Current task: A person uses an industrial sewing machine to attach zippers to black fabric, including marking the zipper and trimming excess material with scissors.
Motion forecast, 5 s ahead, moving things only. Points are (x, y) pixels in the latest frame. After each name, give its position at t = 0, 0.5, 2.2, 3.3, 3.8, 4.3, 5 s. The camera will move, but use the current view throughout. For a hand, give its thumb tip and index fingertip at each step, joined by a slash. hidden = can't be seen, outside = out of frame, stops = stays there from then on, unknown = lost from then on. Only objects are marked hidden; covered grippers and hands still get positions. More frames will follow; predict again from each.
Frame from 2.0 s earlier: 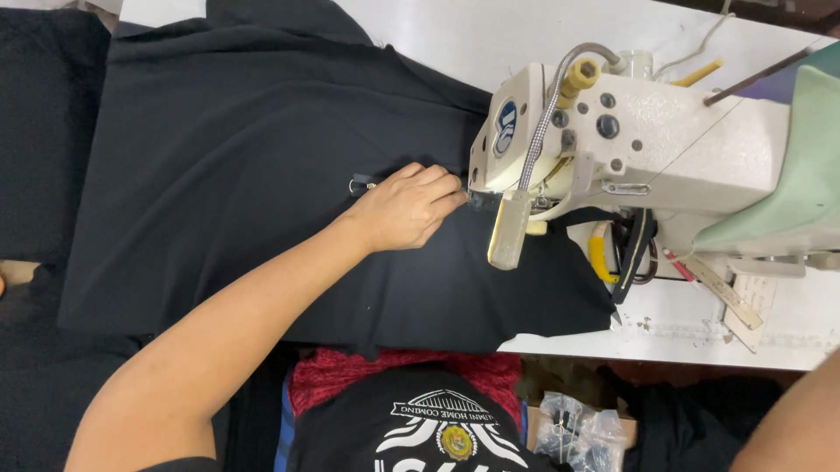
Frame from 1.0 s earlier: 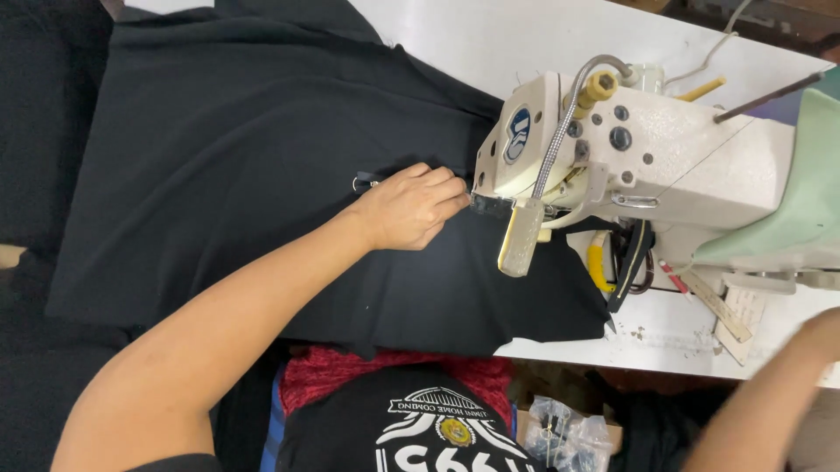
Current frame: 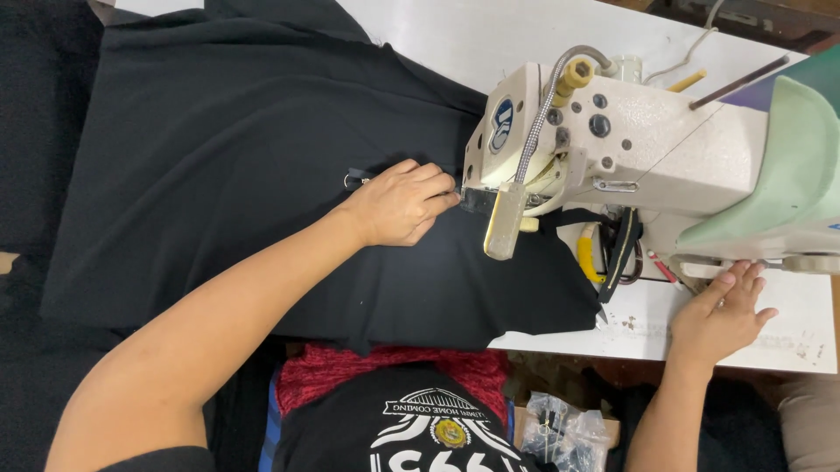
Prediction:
black fabric panel with zipper: (282, 184) (284, 182) (285, 187) (285, 175) (282, 174) (303, 196) (291, 212)
blue thread snips: (602, 315) (602, 315) (602, 315) (602, 315) (602, 315) (602, 315) (625, 321)
left hand: (437, 209)/(458, 197) (437, 208)/(459, 195) (439, 195)/(452, 187) (450, 209)/(461, 201) (467, 227)/(454, 225) (490, 297)/(482, 290) (619, 305)/(607, 305)
right hand: (731, 277)/(742, 263) (750, 288)/(792, 274) unknown

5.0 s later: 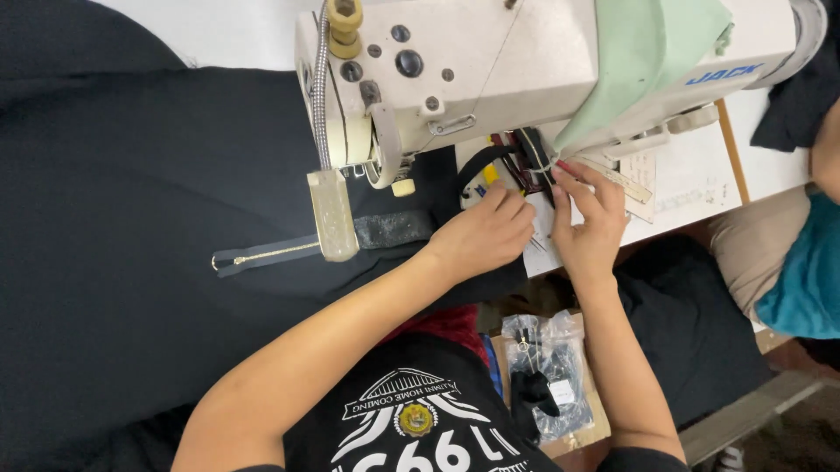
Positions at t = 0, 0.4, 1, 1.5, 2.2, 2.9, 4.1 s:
black fabric panel with zipper: (171, 249) (171, 249) (147, 251) (148, 254) (149, 252) (150, 248) (202, 223)
blue thread snips: (528, 237) (340, 255) (314, 249) (318, 245) (313, 244) (309, 238) (280, 277)
left hand: (524, 221)/(515, 224) (359, 264)/(361, 253) (333, 256)/(320, 242) (330, 253)/(322, 249) (325, 252)/(317, 245) (323, 247)/(314, 240) (280, 242)/(275, 258)
right hand: (552, 184)/(551, 169) (480, 179)/(465, 165) (343, 222)/(351, 216) (331, 218)/(341, 219) (336, 210)/(337, 210) (340, 208)/(338, 208) (400, 274)/(399, 236)

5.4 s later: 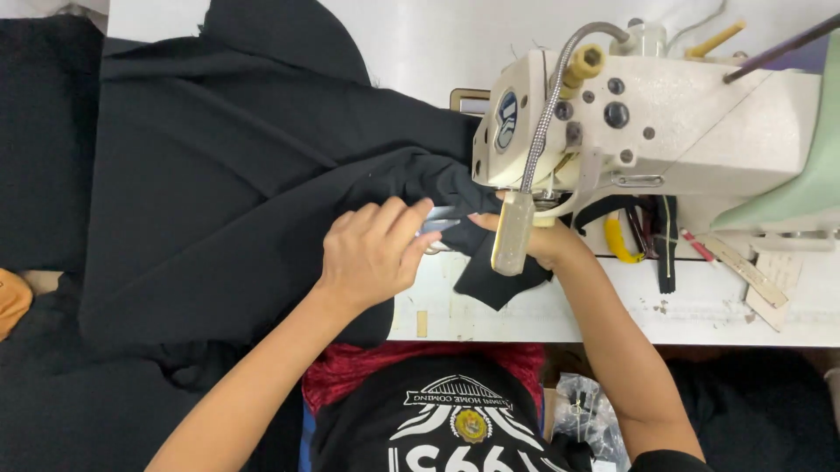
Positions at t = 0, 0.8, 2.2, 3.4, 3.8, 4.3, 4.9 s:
black fabric panel with zipper: (269, 190) (282, 188) (274, 184) (250, 194) (250, 196) stops
blue thread snips: (433, 220) (444, 235) (448, 232) (455, 203) (460, 189) (466, 228) (411, 154)
left hand: (435, 236)/(429, 204) (431, 240)/(437, 233) (435, 239)/(439, 230) (448, 200)/(453, 174) (450, 186)/(465, 171) (461, 201)/(462, 207) (380, 166)/(398, 147)
right hand: (470, 227)/(500, 197) (468, 224)/(499, 201) (481, 221)/(493, 210) (389, 335)/(395, 333) (389, 327)/(396, 328) (391, 327)/(402, 329) (390, 329)/(404, 330)

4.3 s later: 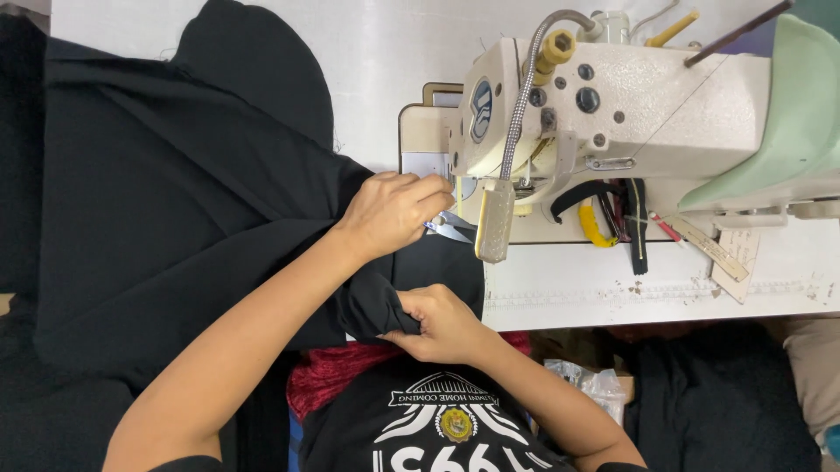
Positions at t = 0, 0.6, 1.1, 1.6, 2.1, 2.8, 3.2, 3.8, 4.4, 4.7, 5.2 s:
black fabric panel with zipper: (223, 210) (220, 210) (258, 228) (184, 232) (2, 464) (2, 464) (90, 358) (105, 326) (102, 370) (154, 346) (164, 326)
blue thread snips: (446, 227) (387, 156) (396, 95) (308, 66) (447, 244) (512, 257) stops
left hand: (439, 200)/(441, 206) (356, 169)/(374, 149) (355, 119)/(366, 101) (275, 113)/(281, 70) (395, 344)/(373, 278) (234, 286)/(236, 259) (242, 249)/(236, 218) (308, 257)/(278, 223) (297, 304)/(292, 274) (299, 226)/(308, 197) (304, 217)/(306, 180)
right hand: (377, 331)/(388, 332) (376, 332)/(390, 333) (333, 414)/(320, 376) (359, 287)/(360, 237) (429, 276)/(416, 287) (394, 283)/(408, 241) (357, 275)/(365, 223) (326, 280)/(323, 210) (349, 291)/(338, 256) (337, 231)/(336, 225) (353, 253)/(368, 273)

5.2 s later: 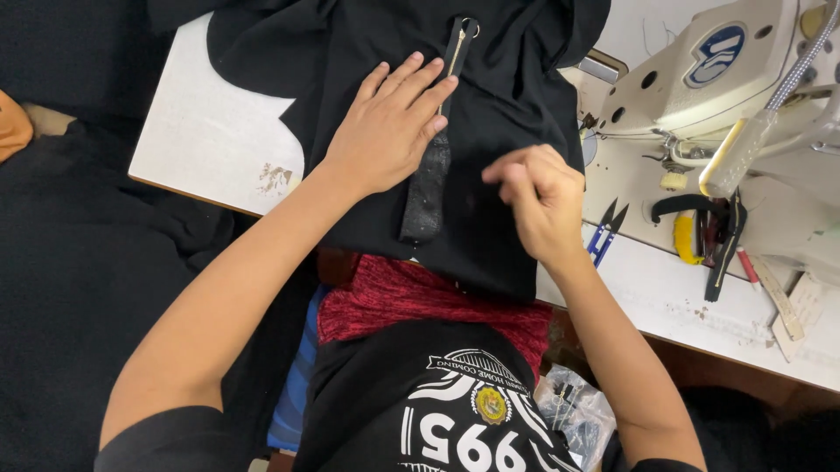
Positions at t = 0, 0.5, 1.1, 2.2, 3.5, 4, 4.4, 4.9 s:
black fabric panel with zipper: (433, 111) (433, 98) (426, 94) (422, 131) (443, 101) (436, 99) (428, 97) (415, 108)
left hand: (437, 121)/(453, 85) (444, 190)/(449, 116) (445, 190)/(448, 104) (405, 228)/(390, 210) (444, 180)/(434, 207) (434, 187)/(435, 217) (411, 169)/(417, 207) (426, 206)/(426, 237)
right hand: (508, 158)/(500, 189) (467, 141)/(474, 142) (463, 127)/(469, 133) (425, 258)/(433, 242) (381, 80)/(379, 35) (366, 93)/(373, 32) (351, 102)/(370, 30) (374, 106)/(371, 42)

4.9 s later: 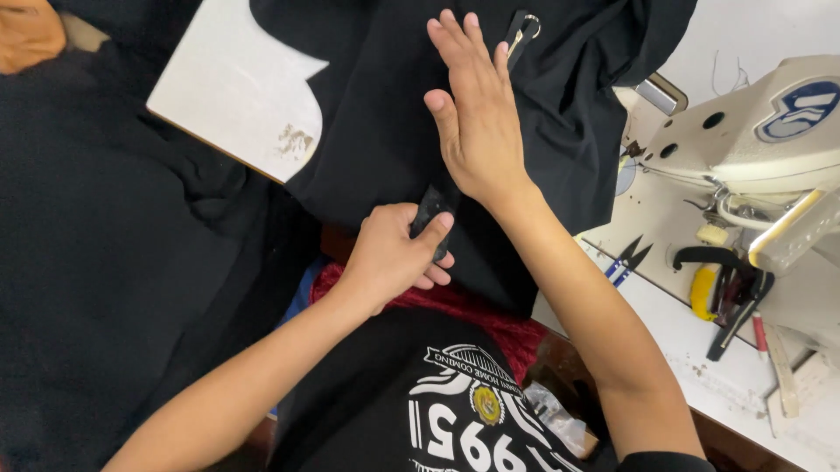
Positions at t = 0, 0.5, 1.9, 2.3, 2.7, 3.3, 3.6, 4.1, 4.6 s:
black fabric panel with zipper: (466, 111) (464, 125) (461, 133) (467, 134) (463, 138) (457, 141) (457, 122) stops
loose black zipper: (739, 315) (739, 315) (739, 315) (739, 315) (739, 315) (739, 315) (739, 315) (739, 315) (768, 294)
left hand: (449, 210)/(443, 241) (447, 225)/(432, 251) (415, 243)/(427, 276) (395, 249)/(384, 286) (392, 170)/(392, 108) (441, 179)/(464, 119) (479, 209)/(518, 145) (535, 277)/(577, 245) (674, 292)/(707, 293)
right hand: (420, 96)/(430, 26) (395, 130)/(403, 64) (371, 156)/(385, 84) (401, 151)/(410, 83) (468, 183)/(524, 135) (436, 259)/(455, 202) (564, 301)/(565, 290) (749, 344)/(754, 337) (764, 294)/(775, 303)

